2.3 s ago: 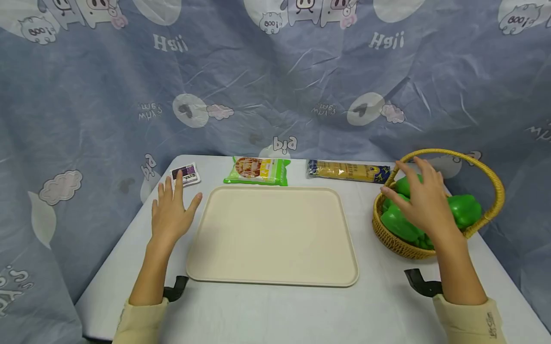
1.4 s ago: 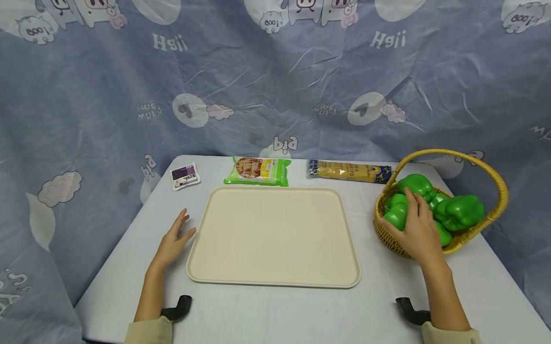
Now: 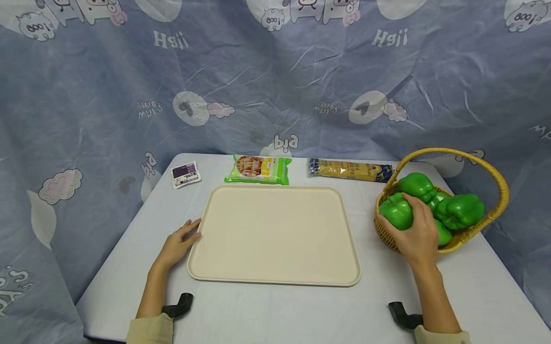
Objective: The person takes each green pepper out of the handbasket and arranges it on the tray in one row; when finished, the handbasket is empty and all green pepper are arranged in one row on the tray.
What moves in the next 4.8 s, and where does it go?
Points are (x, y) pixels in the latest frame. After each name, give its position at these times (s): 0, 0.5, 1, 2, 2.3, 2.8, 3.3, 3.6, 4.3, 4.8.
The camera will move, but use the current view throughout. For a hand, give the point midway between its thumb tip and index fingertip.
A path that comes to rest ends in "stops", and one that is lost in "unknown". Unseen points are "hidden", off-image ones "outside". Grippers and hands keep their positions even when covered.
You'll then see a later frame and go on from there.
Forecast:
green bell pepper: (397, 211) (367, 201) (318, 187) (233, 191) (232, 195) (217, 198) (208, 200) stops
right hand: (399, 207) (369, 197) (327, 190) (239, 188) (237, 193) (223, 195) (213, 197) (215, 196) stops

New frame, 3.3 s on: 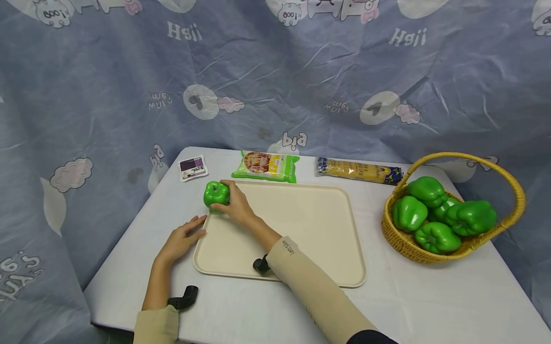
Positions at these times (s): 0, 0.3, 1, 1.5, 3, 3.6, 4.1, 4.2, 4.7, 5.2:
right hand: (222, 193) (224, 191) (224, 191) (227, 189) (453, 200) (429, 178) (424, 180) (423, 179) (424, 179) (433, 179)

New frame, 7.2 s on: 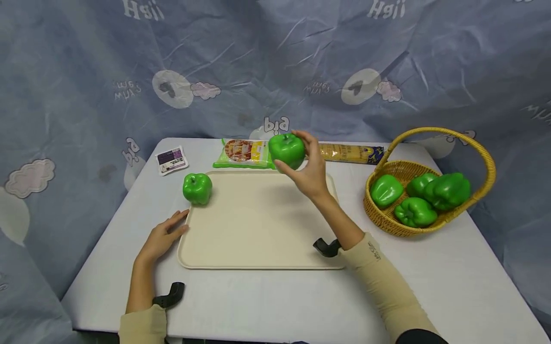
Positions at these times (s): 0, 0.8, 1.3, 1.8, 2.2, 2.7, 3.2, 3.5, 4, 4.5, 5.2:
green bell pepper: (287, 152) (234, 178) (237, 185) (228, 184) (224, 185) stops
right hand: (293, 147) (238, 175) (241, 182) (234, 183) (230, 184) (228, 183) (253, 179) (321, 171) (403, 172) (396, 177) (393, 180)

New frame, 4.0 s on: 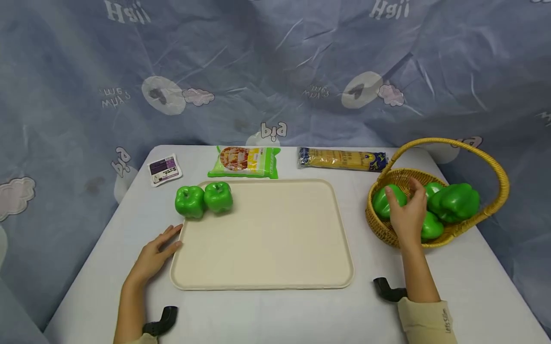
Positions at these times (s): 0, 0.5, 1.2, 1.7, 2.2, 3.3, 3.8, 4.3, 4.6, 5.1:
green bell pepper: (388, 202) (388, 200) (387, 202) (388, 201) (387, 198) (339, 180) (272, 185) (259, 193) (254, 194) (245, 192)
right hand: (408, 183) (401, 187) (397, 190) (399, 190) (400, 185) (343, 178) (274, 182) (260, 190) (257, 192) (249, 191)

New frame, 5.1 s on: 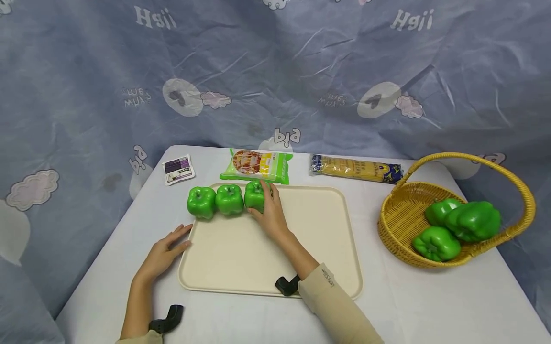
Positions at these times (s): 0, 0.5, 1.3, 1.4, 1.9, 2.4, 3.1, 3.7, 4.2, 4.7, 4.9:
green bell pepper: (474, 221) (474, 221) (474, 221) (474, 221) (474, 221) (470, 216) (467, 215) (459, 209) (450, 205) (410, 201) (377, 197)
right hand: (260, 195) (260, 193) (300, 187) (313, 186) (413, 189) (472, 202) (468, 205) (468, 207) (458, 201) (415, 203) (382, 200)

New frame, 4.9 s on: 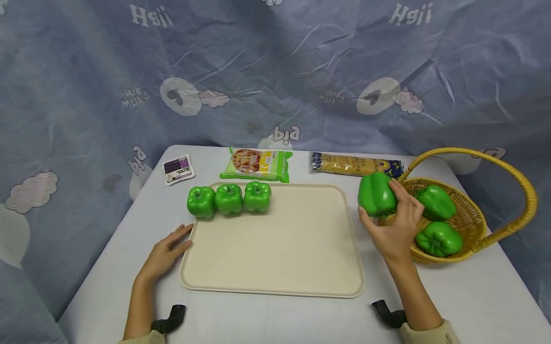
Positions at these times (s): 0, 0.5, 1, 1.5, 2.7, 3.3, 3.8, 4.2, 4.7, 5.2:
green bell pepper: (377, 194) (316, 196) (302, 198) (292, 198) (284, 200) stops
right hand: (382, 197) (322, 193) (303, 195) (290, 195) (286, 194) (285, 195) (290, 193) (311, 192) (403, 182) (435, 183)

